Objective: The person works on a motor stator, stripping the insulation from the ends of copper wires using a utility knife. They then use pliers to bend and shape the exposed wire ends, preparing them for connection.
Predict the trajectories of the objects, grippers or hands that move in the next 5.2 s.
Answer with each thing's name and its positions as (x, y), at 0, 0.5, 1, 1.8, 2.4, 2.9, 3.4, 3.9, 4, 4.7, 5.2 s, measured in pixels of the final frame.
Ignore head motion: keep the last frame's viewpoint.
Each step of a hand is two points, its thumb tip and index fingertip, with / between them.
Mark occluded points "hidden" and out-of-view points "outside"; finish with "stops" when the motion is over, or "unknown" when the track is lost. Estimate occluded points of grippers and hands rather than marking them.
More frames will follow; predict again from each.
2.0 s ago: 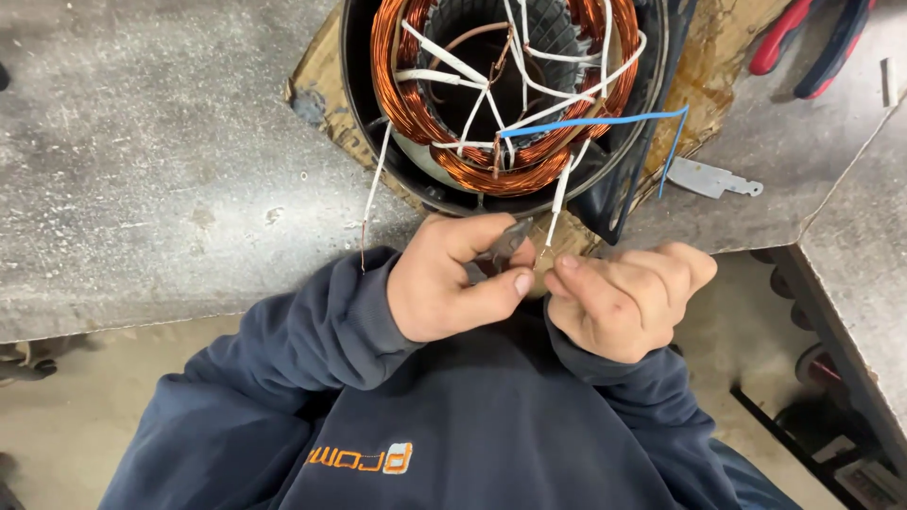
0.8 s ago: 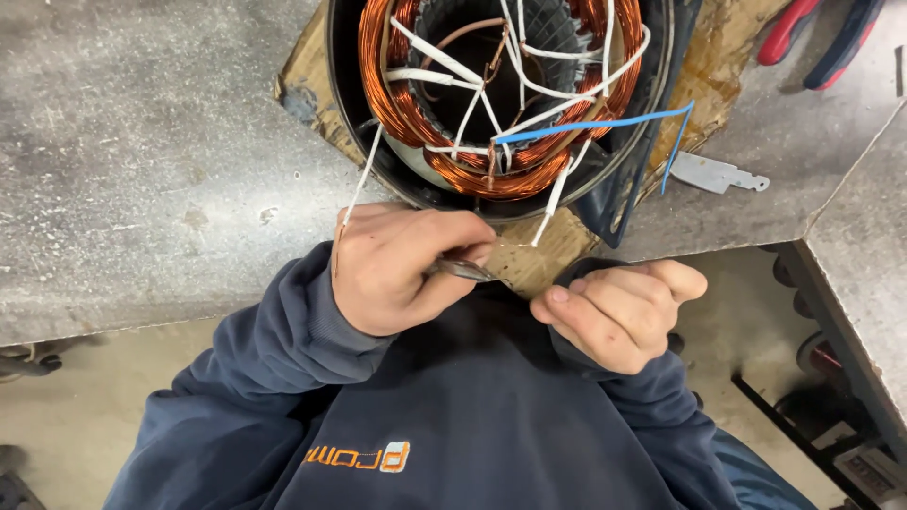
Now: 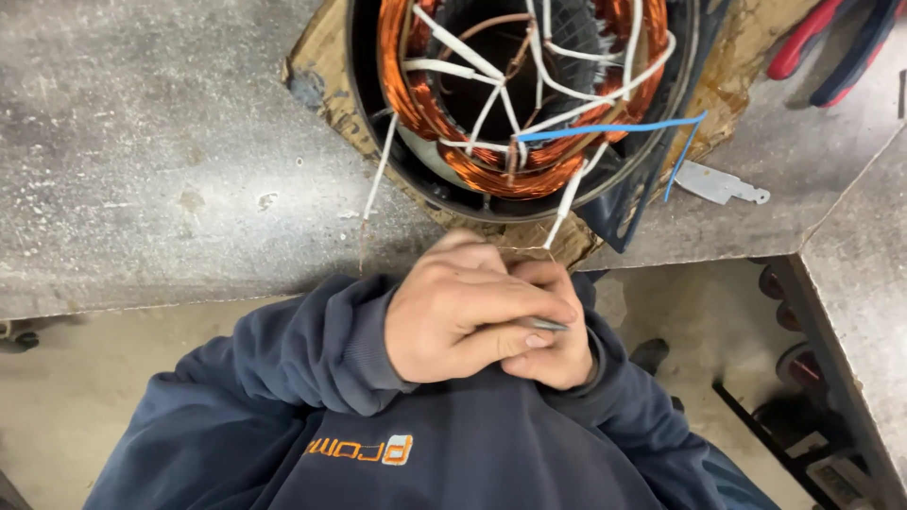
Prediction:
small silver needle-nose pliers: (530, 323) (530, 313) (534, 295) (523, 295) (521, 287) (518, 290) (531, 295) (538, 285) stops
flat steel knife blade: (719, 184) (719, 184) (719, 184) (719, 184) (719, 184) (719, 184) (666, 217) (584, 267) (588, 254) (562, 263) (568, 251)
left hand: (533, 347)/(556, 314) (554, 341)/(573, 314) (553, 319)/(569, 300) (536, 321)/(548, 313) (543, 323)/(543, 304) (540, 331)/(503, 301) (556, 330)/(510, 295) (553, 325)/(542, 307) (554, 328)/(534, 303) (550, 328)/(543, 297) (550, 325)/(539, 297)
right hand: (502, 360)/(513, 287) (481, 348)/(460, 301) (495, 322)/(477, 292) (488, 321)/(488, 291) (491, 311)/(503, 279) (708, 205)/(749, 166) (818, 262)/(835, 256) (593, 269)/(593, 238) (602, 259)/(602, 231) (606, 300)/(573, 250) (655, 317)/(576, 242)

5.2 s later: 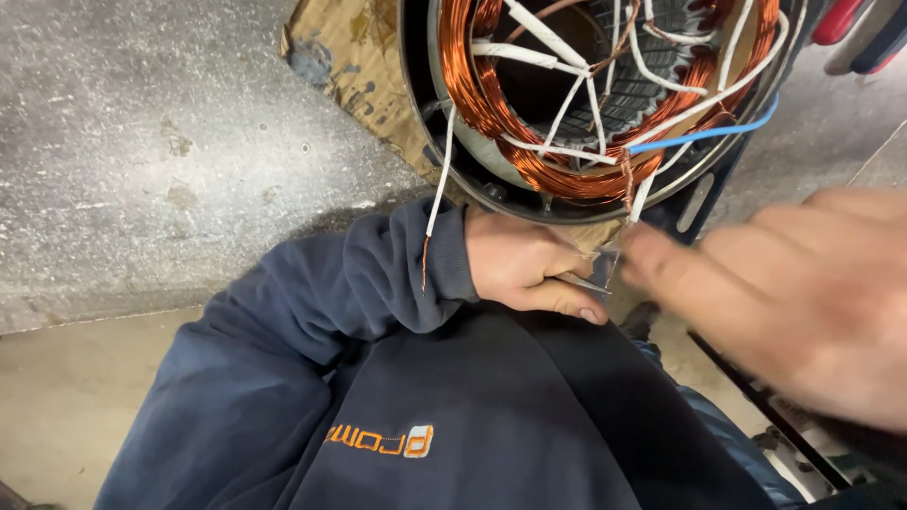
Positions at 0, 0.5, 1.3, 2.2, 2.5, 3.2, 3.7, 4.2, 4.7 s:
small silver needle-nose pliers: (572, 279) (543, 290) (525, 292) (532, 292) (537, 291) (553, 290) (553, 292) (556, 292) (549, 301)
flat steel knife blade: (612, 254) (620, 324) (578, 307) (578, 301) (594, 274) (623, 286) (635, 297) (642, 288) (625, 283)
left hand: (585, 326)/(566, 292) (552, 358)/(526, 312) (533, 363)/(512, 295) (542, 365)/(506, 302) (548, 364)/(507, 296) (562, 361)/(518, 299) (559, 361)/(519, 298) (560, 362)/(519, 298) (546, 378)/(521, 312)
right hand: (710, 328)/(626, 248) (626, 294)/(647, 287) (578, 293)/(612, 281) (597, 272)/(600, 268) (600, 264)/(607, 265) (638, 311)/(643, 270) (640, 308)/(657, 296) (651, 304)/(663, 288) (629, 290)/(635, 281)

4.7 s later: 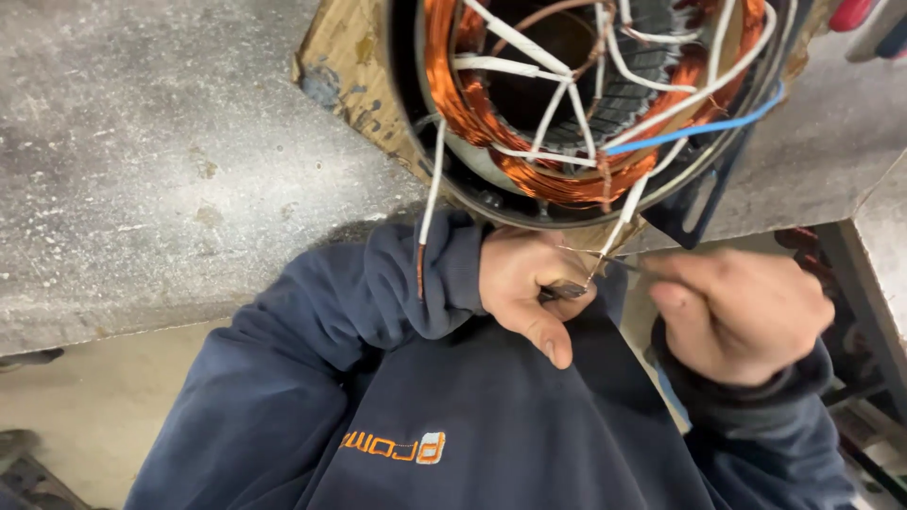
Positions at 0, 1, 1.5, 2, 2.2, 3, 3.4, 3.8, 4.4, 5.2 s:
small silver needle-nose pliers: (558, 290) (654, 315) (645, 317) (647, 318) (649, 318) (559, 309) (519, 289) (520, 286) (500, 304) (398, 223)
flat steel knife blade: (636, 269) (583, 292) (577, 292) (586, 291) (609, 269) (742, 314) (744, 302) (671, 272) (765, 360) (628, 292)
left hand: (556, 370)/(530, 304) (522, 360)/(540, 368) (518, 362)/(537, 370) (522, 362)/(540, 370) (524, 365)/(539, 370) (570, 382)/(516, 339) (556, 334)/(517, 285) (552, 334)/(519, 280) (509, 317)/(509, 288) (404, 235)/(405, 183)
right hand: (640, 275)/(647, 266) (592, 299)/(608, 277) (595, 299)/(604, 274) (598, 305)/(603, 275) (618, 279)/(615, 259) (736, 335)/(729, 283) (706, 319)/(764, 280) (648, 288)/(685, 277) (714, 338)/(770, 325) (581, 271)/(658, 290)

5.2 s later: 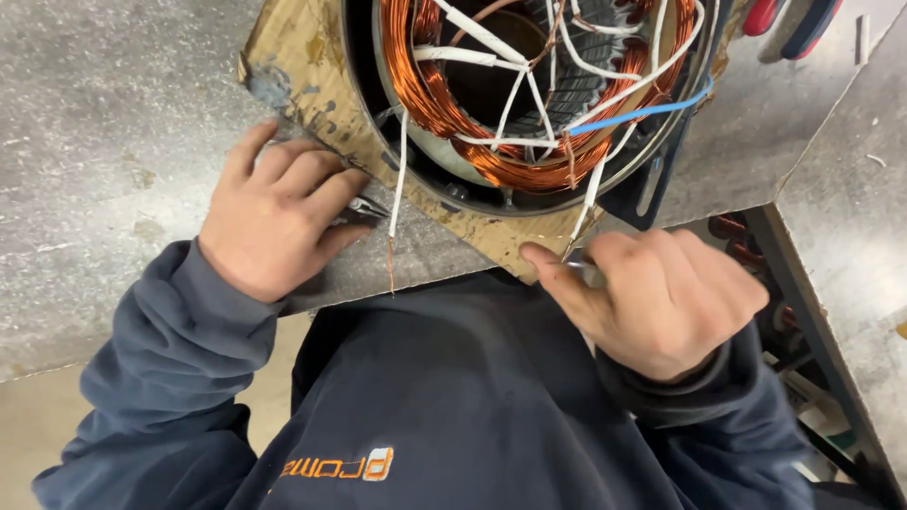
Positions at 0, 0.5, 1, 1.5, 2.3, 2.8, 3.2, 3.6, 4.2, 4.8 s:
small silver needle-nose pliers: (354, 207) (346, 171) stops
flat steel knife blade: (581, 265) (545, 389) (576, 289) (646, 343) (603, 265) (600, 256) (622, 280) (596, 240) (559, 293) (560, 258)
left hand: (360, 229)/(359, 176) (446, 284)/(456, 251) (499, 289)/(532, 230) (535, 275)/(594, 241) (589, 255)/(641, 227) (594, 243)/(636, 223) (575, 224)/(630, 207) (598, 234)/(622, 218) (590, 236)/(635, 216) (595, 225)/(635, 205)
right hand: (536, 249)/(608, 260) (539, 331)/(601, 357) (567, 260)/(657, 293) (582, 330)/(623, 321) (546, 269)/(584, 250) (560, 253)/(580, 243) (581, 274)/(586, 263) (566, 252)/(574, 236) (575, 300)/(529, 266) (565, 264)/(590, 248)

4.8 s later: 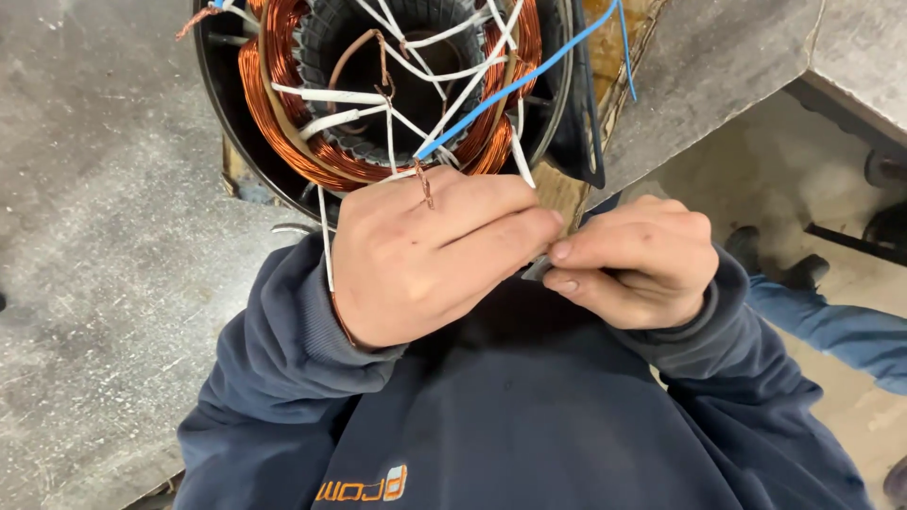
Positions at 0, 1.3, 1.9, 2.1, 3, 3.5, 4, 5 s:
flat steel knife blade: (541, 268) (596, 276) (571, 251) hidden hidden (585, 251) (722, 380) (597, 290)
left hand: (525, 243)/(548, 214) (542, 234)/(553, 210) (542, 241)/(556, 197) (542, 229)/(554, 196) (547, 205)/(557, 192) (546, 215)/(563, 198) (521, 248)/(546, 229) (519, 282)/(509, 270)
right hand: (552, 272)/(568, 249) (580, 309)/(629, 250) (577, 273)/(588, 223) (603, 261)/(631, 234) (698, 320)/(644, 314) (603, 273)/(604, 214) (724, 383)/(753, 360) (567, 306)/(588, 267)

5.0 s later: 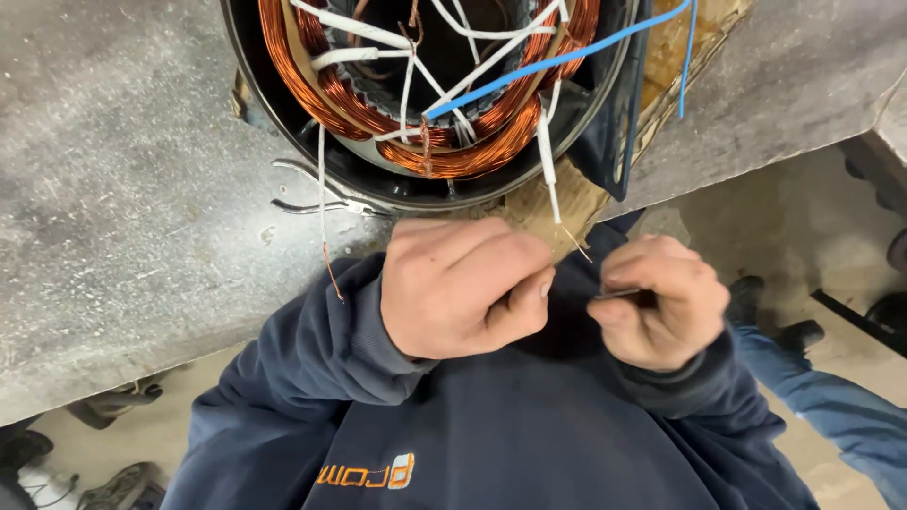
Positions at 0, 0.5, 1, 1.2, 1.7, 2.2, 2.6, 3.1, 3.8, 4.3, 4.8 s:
flat steel knife blade: (622, 295) (630, 324) (648, 296) (671, 250) (650, 250) (651, 278) (652, 367) (634, 271) (645, 282) (643, 275) (761, 337)
left hand: (546, 269)/(539, 254) (515, 257)/(518, 236) (553, 224)/(572, 192) (567, 229)/(571, 211) (583, 224)/(564, 224) (575, 218)/(560, 223) (570, 216)/(550, 220) (578, 219)/(546, 225) (572, 208)/(559, 212) (570, 224)/(547, 230) (568, 230)/(548, 232)
right hand: (586, 305)/(617, 268) (584, 304)/(638, 292) (589, 289)/(667, 249) (600, 272)/(686, 223) (611, 250)/(722, 249) (619, 260)/(729, 239) (622, 291)/(772, 300) (672, 201)/(745, 228) (604, 240)/(719, 211) (607, 229)/(715, 184) (641, 332)/(755, 262)

